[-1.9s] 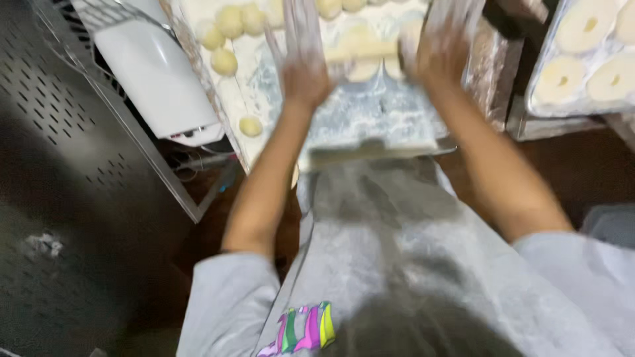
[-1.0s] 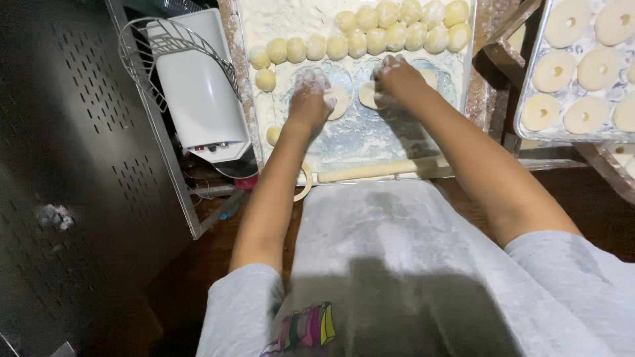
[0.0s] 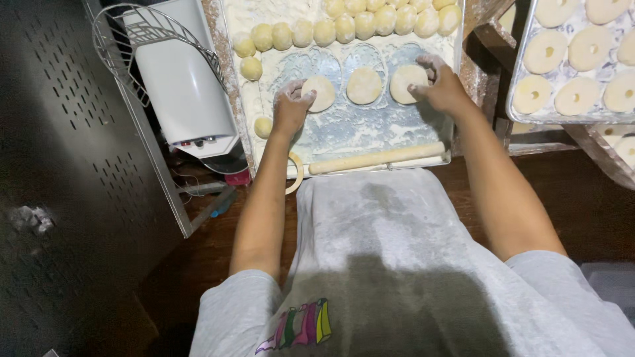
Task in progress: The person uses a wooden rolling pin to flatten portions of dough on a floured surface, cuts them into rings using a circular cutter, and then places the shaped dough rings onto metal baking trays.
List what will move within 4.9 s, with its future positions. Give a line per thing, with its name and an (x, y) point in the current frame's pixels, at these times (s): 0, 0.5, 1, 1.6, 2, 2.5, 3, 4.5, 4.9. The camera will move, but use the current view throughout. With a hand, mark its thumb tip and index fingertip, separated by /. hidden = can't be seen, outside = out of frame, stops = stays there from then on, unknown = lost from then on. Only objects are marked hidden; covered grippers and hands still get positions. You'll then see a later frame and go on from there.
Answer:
wooden rolling pin: (377, 158) (372, 159) (376, 142) (377, 94) (371, 66) (372, 72) (372, 141) (373, 142) (364, 167)
wooden ring cutter: (289, 173) (289, 173) (289, 173) (289, 173) (289, 173) (285, 169) (282, 166) (323, 101) (322, 115)
flat dough round: (317, 93) (321, 84) (321, 84) (321, 84) (321, 84) (321, 84) (321, 84) (323, 107) (326, 124)
flat dough round: (408, 84) (411, 67) stops
left hand: (313, 92)/(308, 83) (335, 172)/(332, 154) (321, 109)/(315, 85) (322, 107)/(324, 86) (344, 92)/(314, 48) (348, 101)/(322, 51) (304, 177)/(274, 143) (338, 85)/(303, 55) (337, 92)/(304, 64)
right hand: (408, 88)/(416, 61) (428, 165)/(426, 147) (431, 129)/(428, 112) (425, 101)/(420, 89) (392, 83)/(437, 46) (393, 86)/(428, 51) (393, 147)/(394, 127) (401, 130)/(406, 111) (394, 148)/(405, 130)

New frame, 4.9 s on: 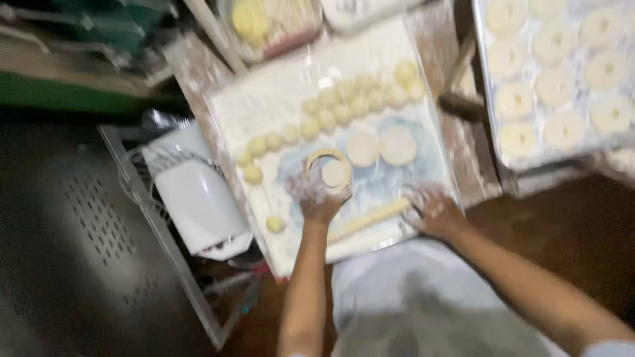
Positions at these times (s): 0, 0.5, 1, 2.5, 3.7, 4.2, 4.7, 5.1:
wooden rolling pin: (379, 214) (393, 193) (397, 178) (393, 175) (399, 201) (403, 189) (412, 185) (412, 185)
wooden ring cutter: (328, 172) (338, 161) (366, 142) (439, 93) (411, 134) (366, 138) (375, 119) (335, 189)
flat dough round: (334, 175) (304, 140) stops
flat dough round: (363, 149) (363, 149) (379, 144) (379, 90) (379, 90) (367, 132) (380, 116) (360, 129)
flat dough round: (398, 145) (398, 145) (398, 145) (471, 86) (413, 135) (417, 122) stops
left hand: (338, 150)/(302, 134) (361, 155)/(327, 139) (384, 153)/(366, 119) (449, 134)/(442, 99) (444, 140)/(430, 106) (394, 140)/(363, 116) (393, 157)/(367, 124) (352, 211)/(334, 177)
right hand: (405, 190)/(413, 170) (404, 188)/(410, 170) (411, 182)/(420, 165) (413, 184)/(424, 179) (410, 175)/(434, 165) (423, 179)/(438, 165) (408, 209)/(421, 198) (402, 209)/(412, 207)

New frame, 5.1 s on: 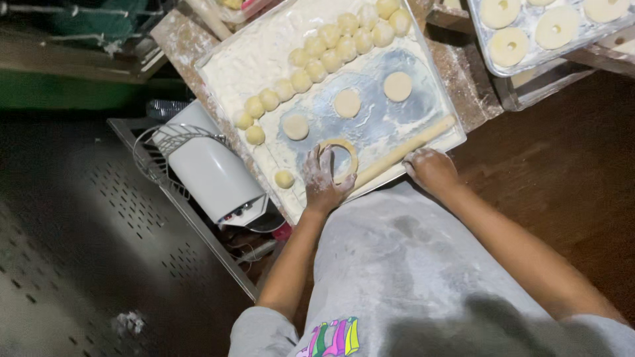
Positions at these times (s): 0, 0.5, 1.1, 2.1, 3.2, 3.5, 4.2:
small metal hole cutter: (408, 165) (368, 146) (345, 141) (293, 125) (353, 96) (399, 85) (391, 119)
left hand: (354, 175)/(330, 146) (363, 153)/(367, 142) (347, 138)/(353, 133) (294, 121)/(297, 120) (353, 90)/(358, 89) (410, 78)/(410, 78) (399, 111)/(397, 109)
right hand: (402, 166)/(412, 163) (367, 152)/(376, 147) (372, 148)/(372, 142) (384, 144)/(382, 139) (413, 130)/(418, 134) (418, 128)/(425, 132) (402, 93)/(417, 74)

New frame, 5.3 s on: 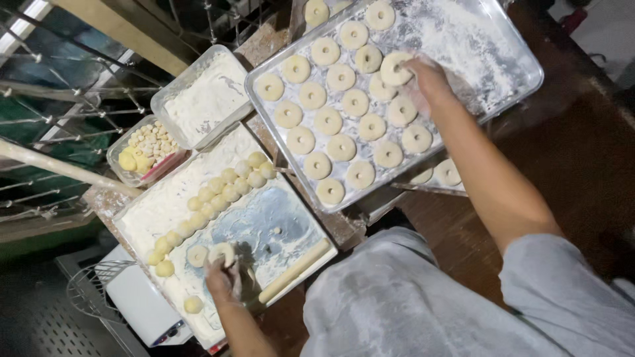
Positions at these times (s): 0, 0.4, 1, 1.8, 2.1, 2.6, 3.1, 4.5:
flat dough round: (197, 256) (197, 256) (197, 256) (197, 256) (197, 256) (202, 256) (186, 275) (344, 168)
flat dough round: (221, 256) (244, 271) (452, 58) (408, 71) hidden hidden hidden (415, 73)
flat dough round: (396, 68) (398, 42) stops
left hand: (224, 259)/(215, 251) (239, 274)/(234, 265) (399, 90)/(382, 85) (275, 231)/(262, 224) (213, 275)/(198, 267) (205, 264)/(202, 260) (172, 280)/(178, 265) (332, 165)/(334, 146)
right hand: (398, 67)/(399, 54) (396, 54)/(405, 30) (461, 47)/(459, 42) (415, 81)/(402, 68) (364, 159)/(355, 147) (264, 242)/(265, 233) (225, 253)/(225, 247) (377, 168)/(375, 163)

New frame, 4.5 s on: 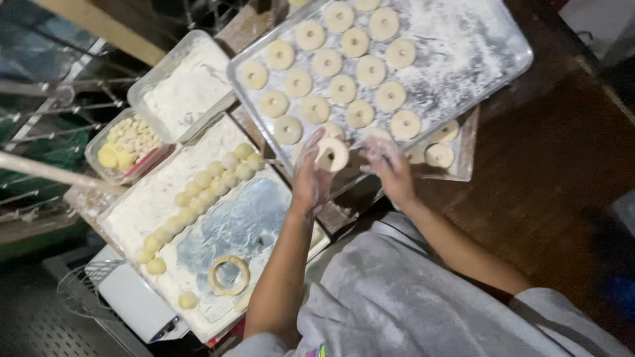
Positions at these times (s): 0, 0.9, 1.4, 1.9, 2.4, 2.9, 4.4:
flat dough round: (330, 155) (417, 68) (378, 96) (325, 135) hidden hidden hidden
dough ball: (183, 198) (183, 198) (184, 198) (185, 198) (186, 198) (160, 207) (225, 241)
dough ball: (192, 188) (192, 188) (190, 190) (188, 191) (185, 192) (161, 183) (215, 228)
left hand: (319, 152)/(320, 133) (390, 59)/(391, 51) unknown
right hand: (364, 154)/(363, 148) (434, 93)/(427, 87) (353, 159)/(345, 156) (219, 205)/(206, 198) (182, 209)/(174, 191) (156, 197)/(163, 183) (217, 205)/(212, 195)

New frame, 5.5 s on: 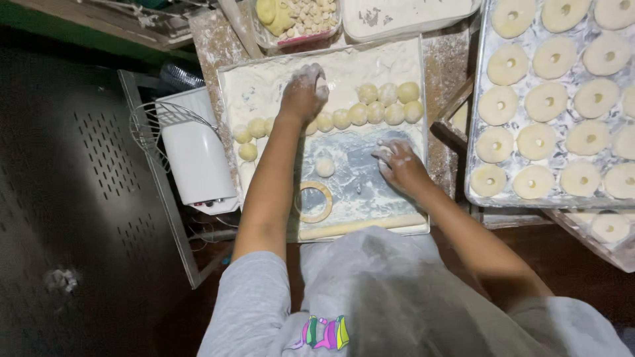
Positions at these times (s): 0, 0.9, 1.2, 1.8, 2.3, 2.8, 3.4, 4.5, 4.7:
wooden ring cutter: (313, 201) (290, 205) (279, 210) (293, 214) stops
small metal hole cutter: (359, 188) (328, 185) (252, 167) (265, 167) stops
dough ball: (324, 167) (324, 167) (324, 167) (308, 161) stops
dough ball: (383, 153) (327, 161) (327, 161) (324, 166) (329, 160) (335, 167) hidden (341, 163) (342, 164)
dough ball: (320, 87) (390, 148) (390, 148) (390, 148) (379, 158) (372, 158) (353, 60) (373, 154) (374, 154)
left hand: (325, 84)/(321, 77) (274, 197)/(272, 185) (265, 205)/(264, 198) (315, 177)/(315, 150) (311, 193)/(310, 179) (344, 174)/(340, 164) (336, 176)/(342, 162) (347, 174)/(349, 154) (345, 174)/(346, 155)
right hand: (383, 163)/(380, 152) (316, 191)/(319, 185) (253, 179)/(249, 172) (337, 174)/(327, 158) (381, 177)/(373, 154) (371, 173)/(367, 157) (343, 83)/(349, 58) (375, 171)/(366, 156) (374, 169)/(365, 150)

